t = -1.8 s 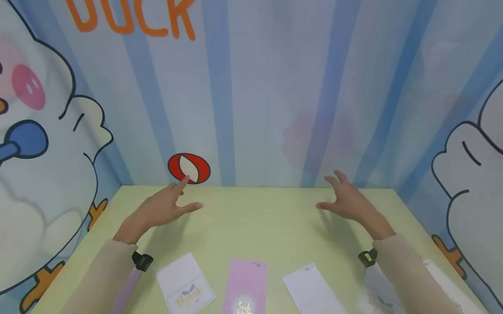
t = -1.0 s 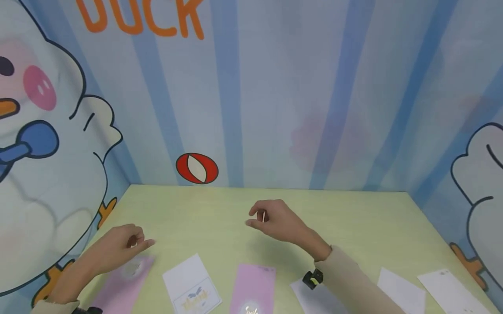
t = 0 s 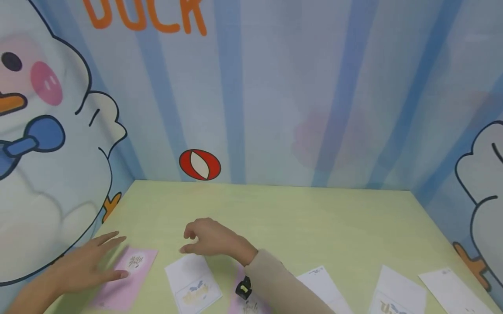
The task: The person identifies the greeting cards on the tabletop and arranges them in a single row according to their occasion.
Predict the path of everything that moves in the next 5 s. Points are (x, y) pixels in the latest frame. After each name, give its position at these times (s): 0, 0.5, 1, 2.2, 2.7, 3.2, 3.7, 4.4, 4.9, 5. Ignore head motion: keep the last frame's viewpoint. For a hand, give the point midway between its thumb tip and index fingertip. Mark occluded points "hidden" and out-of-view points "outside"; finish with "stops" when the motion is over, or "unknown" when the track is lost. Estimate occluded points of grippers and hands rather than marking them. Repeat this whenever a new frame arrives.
pink greeting card: (127, 279) (127, 279) (127, 279) (124, 279) (123, 280) (120, 280) (127, 256) (153, 221) (171, 212) (174, 211)
left hand: (137, 248) (139, 252) (144, 258) (145, 257) (142, 259) (137, 253) (135, 235) (149, 209) (167, 202) (168, 201)
right hand: (189, 238) (157, 249) (146, 258) (150, 268) (151, 268) (151, 262) (157, 243) (177, 216) (192, 206) (193, 206)

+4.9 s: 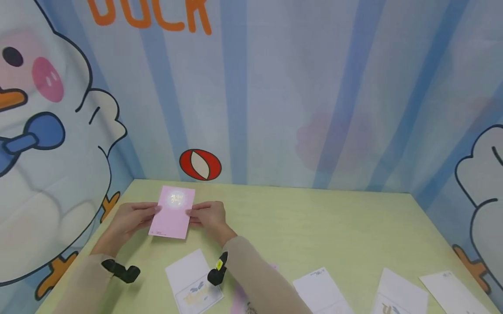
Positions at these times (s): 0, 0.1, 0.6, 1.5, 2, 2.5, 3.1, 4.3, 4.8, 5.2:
left hand: (166, 202) (168, 202) (172, 201) (167, 203) (168, 204) (168, 208) (185, 198) (246, 253) (253, 269) (254, 274)
right hand: (193, 206) (193, 206) (197, 204) (192, 204) (194, 206) (196, 206) (200, 199) (254, 253) (264, 271) (266, 276)

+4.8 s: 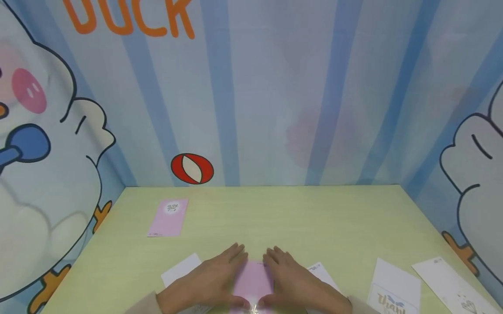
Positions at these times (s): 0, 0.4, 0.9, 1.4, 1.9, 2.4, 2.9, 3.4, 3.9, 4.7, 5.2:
pink greeting card: (253, 288) (253, 288) (253, 288) (254, 290) (254, 290) (255, 287) (253, 277) (248, 254) (240, 230) (220, 215) (213, 214)
left hand: (249, 269) (250, 274) (249, 275) (249, 276) (250, 278) (249, 269) (250, 256) (237, 237) (227, 218) (209, 206) (205, 206)
right hand: (260, 270) (262, 275) (262, 276) (263, 276) (266, 276) (268, 270) (266, 263) (266, 244) (258, 221) (236, 206) (229, 206)

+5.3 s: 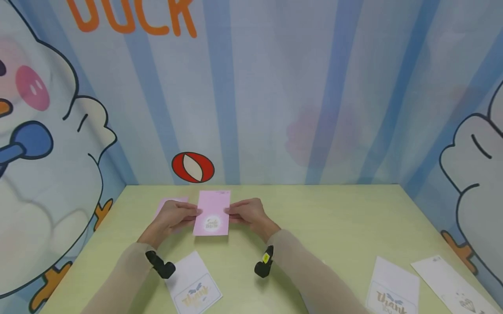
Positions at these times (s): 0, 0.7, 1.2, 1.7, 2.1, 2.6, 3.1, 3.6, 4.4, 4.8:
pink greeting card: (212, 213) (205, 214) (201, 213) stops
left hand: (204, 205) (196, 205) (194, 207) (193, 206) (193, 207) (192, 208) (192, 207) (192, 212) (188, 255) (188, 266)
right hand: (228, 205) (221, 206) (218, 205) (217, 206) (217, 207) (218, 208) (220, 207) (211, 211) (198, 249) (192, 267)

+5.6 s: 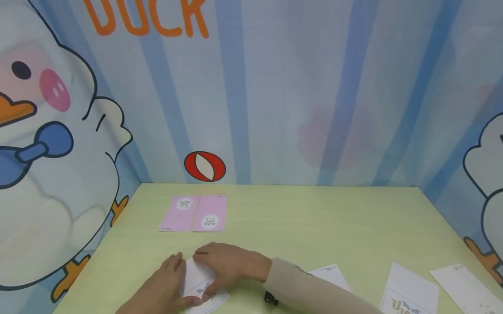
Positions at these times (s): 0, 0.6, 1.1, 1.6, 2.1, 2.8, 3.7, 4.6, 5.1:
white thank-you card: (200, 283) (203, 289) (206, 290) (207, 281) (211, 257) (227, 223) (240, 208) stops
left hand: (197, 270) (199, 274) (202, 276) (205, 265) (205, 244) (216, 215) (229, 199) (232, 203) (231, 204)
right hand: (202, 268) (207, 275) (216, 273) (221, 257) (226, 244) (241, 213) (253, 200) stops

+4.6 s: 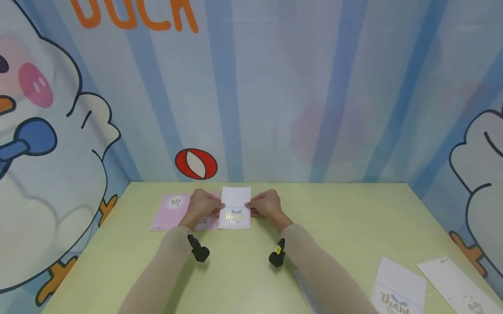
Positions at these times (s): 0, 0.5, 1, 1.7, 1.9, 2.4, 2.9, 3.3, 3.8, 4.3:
left hand: (225, 201) (224, 203) (223, 204) (223, 204) (223, 204) (225, 201) (252, 205) (278, 213) (310, 230) (347, 248)
right hand: (248, 201) (247, 201) (246, 202) (246, 203) (246, 203) (246, 202) (257, 208) (281, 221) (325, 228) (365, 239)

